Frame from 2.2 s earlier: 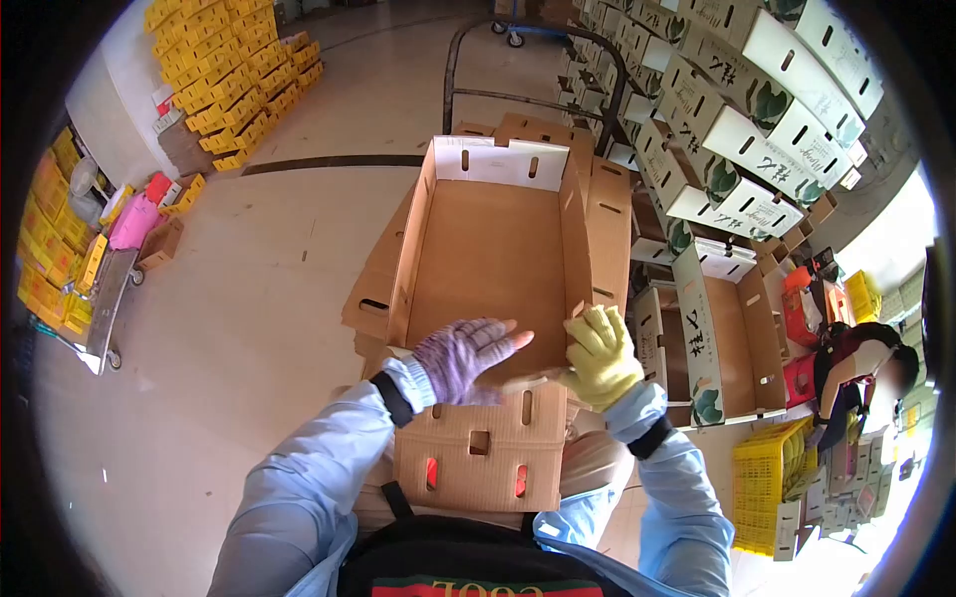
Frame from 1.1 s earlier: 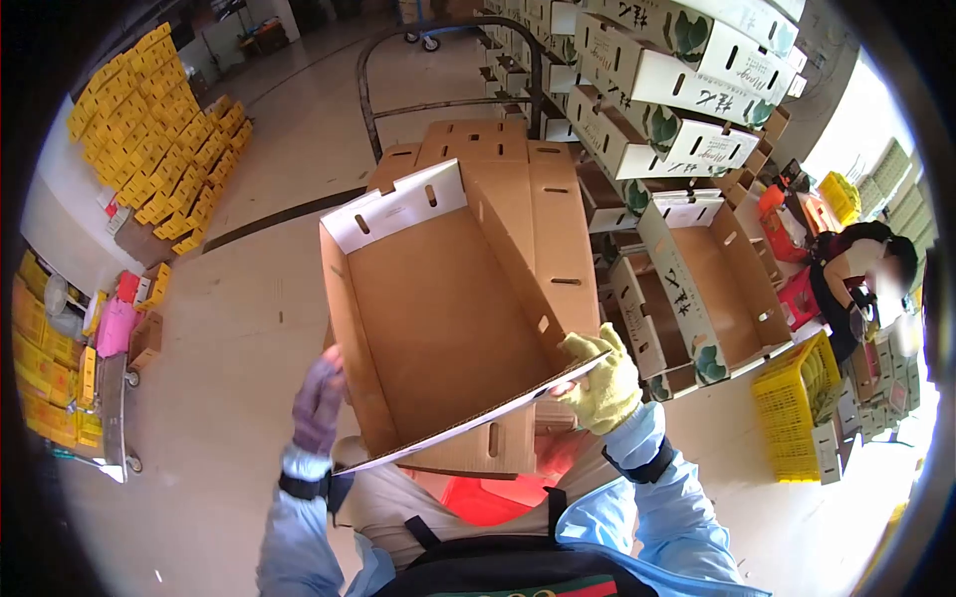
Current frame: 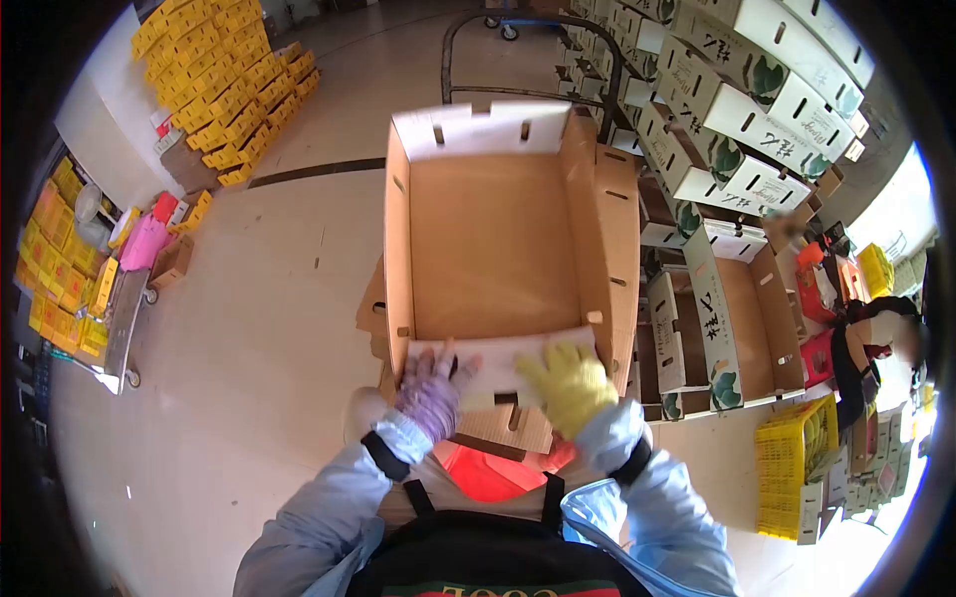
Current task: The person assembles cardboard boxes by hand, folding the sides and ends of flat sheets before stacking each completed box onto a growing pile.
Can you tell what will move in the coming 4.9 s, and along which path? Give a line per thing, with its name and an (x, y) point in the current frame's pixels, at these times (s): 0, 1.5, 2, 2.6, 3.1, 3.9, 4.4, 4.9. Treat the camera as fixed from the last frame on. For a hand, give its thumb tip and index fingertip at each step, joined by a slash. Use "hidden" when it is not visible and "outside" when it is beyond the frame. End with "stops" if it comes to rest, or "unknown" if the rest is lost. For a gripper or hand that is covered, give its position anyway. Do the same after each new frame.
white and brown cardboard mango box: (496, 246) (770, 301) stops
white and brown cardboard mango box: (615, 254) (615, 254) (520, 242) (525, 275) (508, 319) (523, 292) (516, 283) (480, 276)
left hand: (452, 404)/(476, 357) (467, 468)/(476, 457) (388, 276)/(365, 268) (399, 363)/(371, 316) (417, 378)/(425, 361) (542, 369)/(542, 355) (518, 418)/(525, 403) (399, 396)/(371, 372)
right hand: (545, 392)/(527, 362) (737, 332)/(747, 315) (633, 318)/(660, 305) (633, 358)/(660, 324) (617, 383)/(616, 366) (596, 435)/(625, 395) (592, 428)/(606, 389) (567, 388)/(592, 370)

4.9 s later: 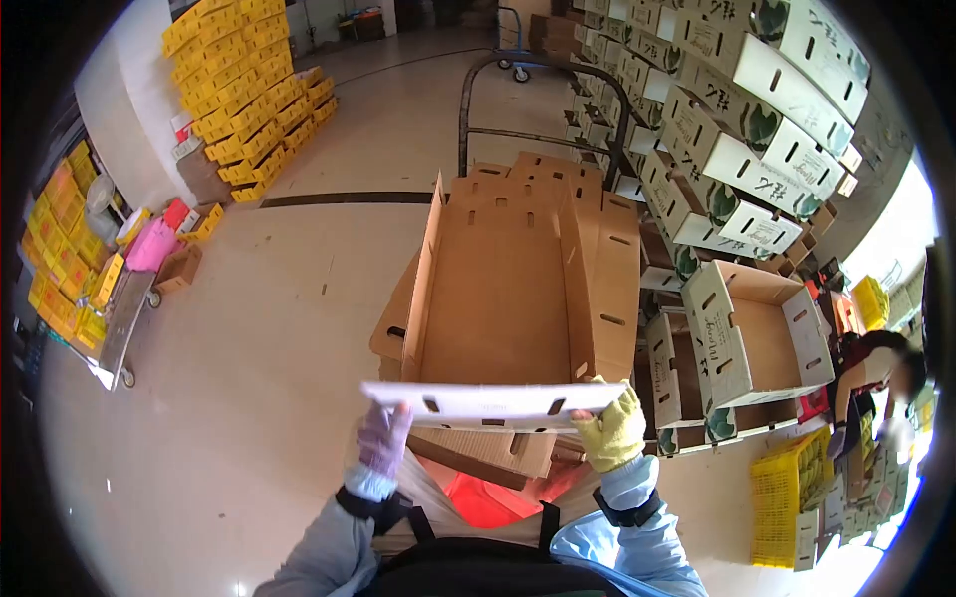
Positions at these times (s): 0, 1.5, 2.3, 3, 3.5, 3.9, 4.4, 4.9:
white and brown cardboard mango box: (500, 306) (432, 283) (500, 326) (507, 298) (532, 291) (532, 293) (510, 299) (513, 315)
left hand: (411, 417)/(384, 393) (537, 322)/(522, 274) (457, 428)/(449, 417) (486, 381)/(477, 357) (536, 377)/(547, 358) (551, 378)/(549, 368) (444, 302)/(455, 301) (481, 446)/(499, 405)
right hand: (573, 411)/(596, 396) (472, 516)/(456, 492) (616, 382)/(624, 360) (599, 389)/(604, 369) (557, 399)/(574, 357) (552, 496)/(545, 473) (554, 327)/(574, 319) (555, 367)/(555, 361)

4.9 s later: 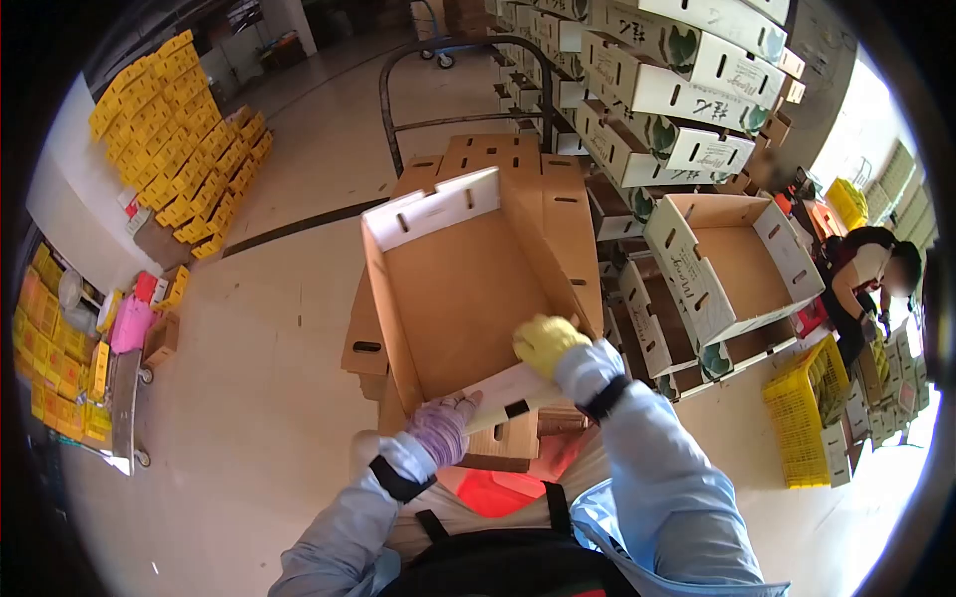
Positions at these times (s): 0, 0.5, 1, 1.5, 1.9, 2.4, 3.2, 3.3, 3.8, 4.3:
white and brown cardboard mango box: (471, 301) (496, 289) (539, 326) (537, 335) (687, 220) (774, 234) (764, 233) stops
white and brown cardboard mango box: (545, 216) (545, 216) (545, 216) (545, 216) (545, 216) (545, 216) (479, 264) (475, 263) (480, 312) (479, 308)
left hand: (463, 441)/(472, 396) (473, 487)/(491, 440) (526, 449)/(530, 427) (457, 429)/(498, 434) (582, 430)/(610, 418) (522, 447)/(535, 449) (363, 335)/(339, 332) (359, 335)/(344, 335) (381, 390)/(365, 385) (431, 436)/(434, 381)
right hand: (518, 345)/(519, 339) (547, 440)/(549, 429) (538, 464)/(548, 423) (536, 496)/(548, 471) (720, 461)/(759, 439) (802, 333)/(816, 327) (584, 353)/(597, 340) (582, 351)/(597, 337) (628, 374)/(635, 376) (585, 388)/(579, 362)

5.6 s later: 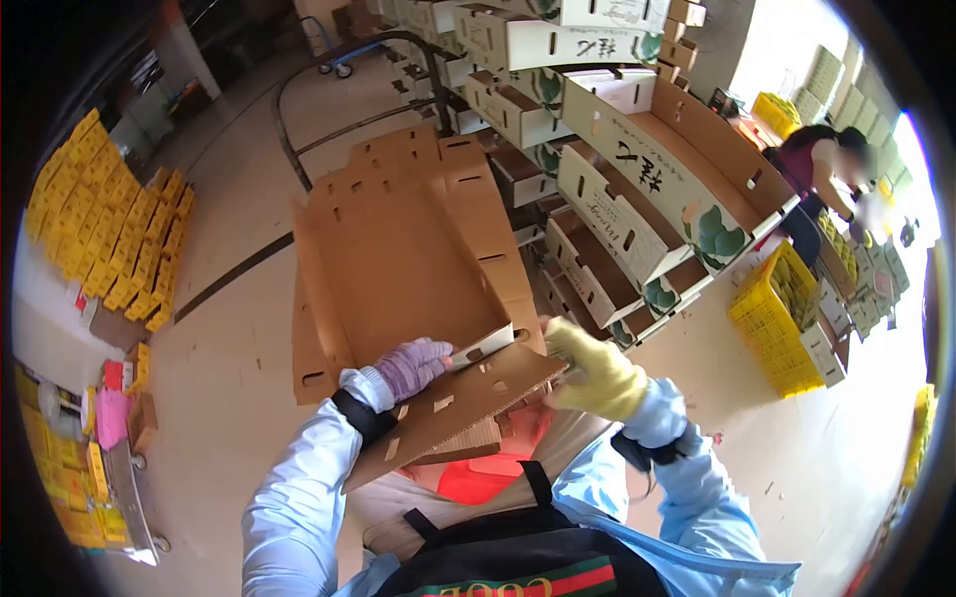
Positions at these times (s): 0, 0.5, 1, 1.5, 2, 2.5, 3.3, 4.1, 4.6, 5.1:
white and brown cardboard mango box: (406, 284) (379, 317) (366, 279) (367, 277) (372, 251) (332, 310) (361, 333) (372, 306) (372, 291) (350, 280)
left hand: (447, 365)/(449, 353) (278, 444)/(279, 423) (337, 377)/(325, 382) (392, 398)/(370, 356) (407, 446)/(404, 402) (425, 292)/(392, 256) (388, 460)/(366, 440) (417, 397)/(393, 344) (425, 354)/(420, 345) (348, 320)/(362, 316)
right hand: (548, 393)/(544, 332) (478, 371)/(482, 319) (465, 342)/(478, 283) (452, 368)/(413, 335) (476, 432)/(450, 405) (435, 516)/(408, 505) (463, 293)/(464, 262) (464, 358)/(459, 332) (497, 482)/(477, 473) (374, 322)/(395, 301)

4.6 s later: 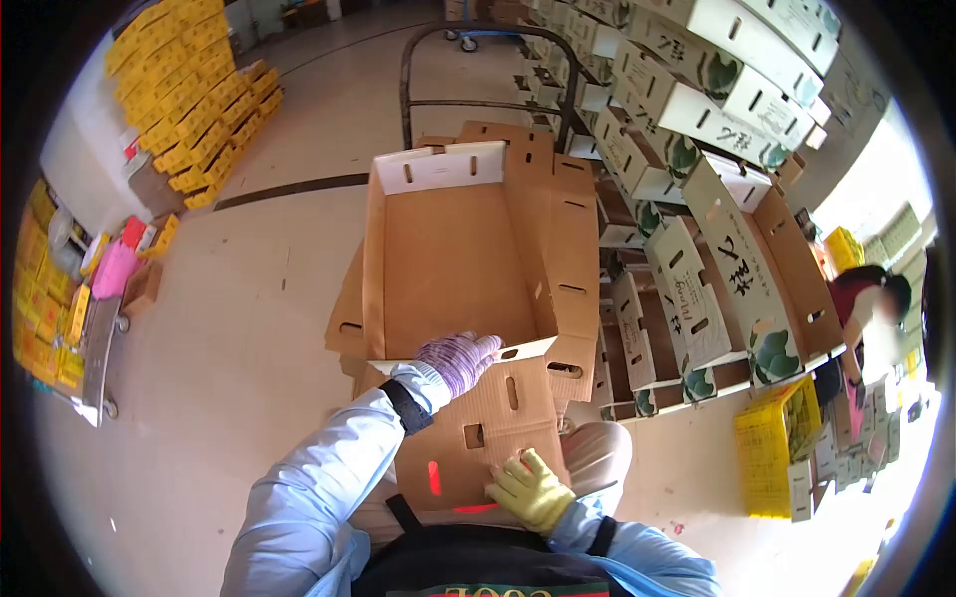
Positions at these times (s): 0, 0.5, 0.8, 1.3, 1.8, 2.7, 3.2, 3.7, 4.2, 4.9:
white and brown cardboard mango box: (456, 272) (439, 259) (429, 255) (467, 270) (483, 288) (785, 214) (783, 224) (775, 236) stops
white and brown cardboard mango box: (568, 246) (568, 246) (568, 246) (568, 246) (568, 246) (568, 246) (568, 246) (475, 263) (488, 291) (503, 314)
left hand: (494, 356)/(489, 345) (437, 294)/(447, 294) (424, 352)/(407, 294) (435, 450)/(447, 400) (426, 421)/(424, 402) (469, 457)/(475, 444) (452, 452)/(456, 439) (348, 318)/(330, 310) (353, 359)/(342, 354) (381, 398)/(395, 383)
right hand: (509, 500)/(494, 485) (490, 315)/(517, 303) (464, 278)/(478, 268) (503, 400)/(509, 396) (505, 431)/(505, 411) (797, 275)/(801, 270) (798, 252)/(806, 234) (576, 346)/(590, 343) (609, 377)/(619, 377) (588, 391)/(577, 376)

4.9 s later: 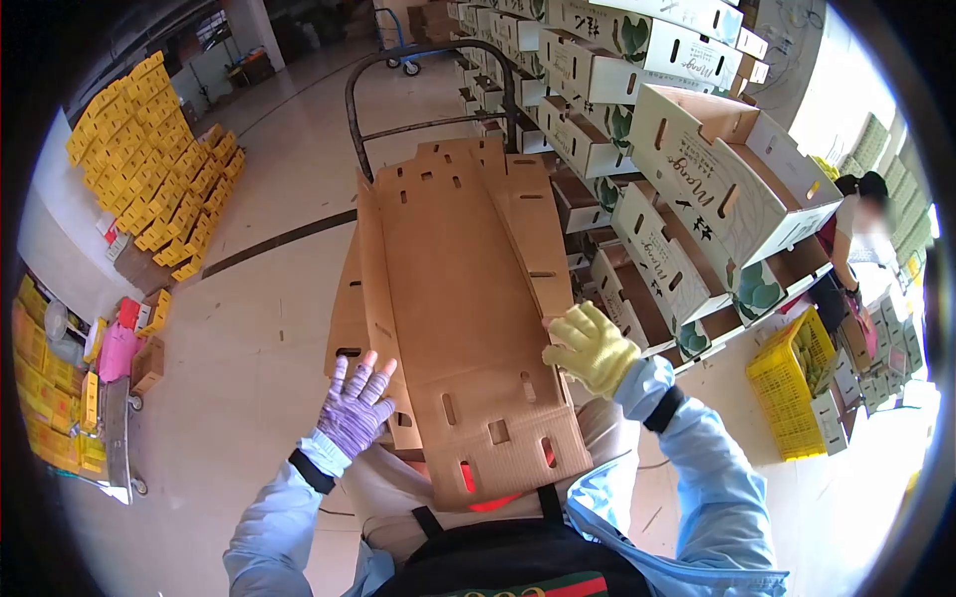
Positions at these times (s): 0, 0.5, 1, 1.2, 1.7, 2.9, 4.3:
white and brown cardboard mango box: (456, 306) (455, 292) (454, 284) (444, 303) (406, 324) (395, 250) (431, 316)
left hand: (377, 412)/(387, 394) (497, 363)/(493, 331) (499, 359)/(498, 349) (485, 408)/(491, 400) (321, 455)/(334, 429) (427, 458)/(436, 412) (413, 436)/(402, 413)
right hand: (567, 366)/(552, 353) (527, 353)/(527, 339) (605, 414)/(611, 341) (555, 396)/(544, 365) (504, 402)/(501, 377) (495, 426)/(470, 408) (551, 319)/(556, 293)

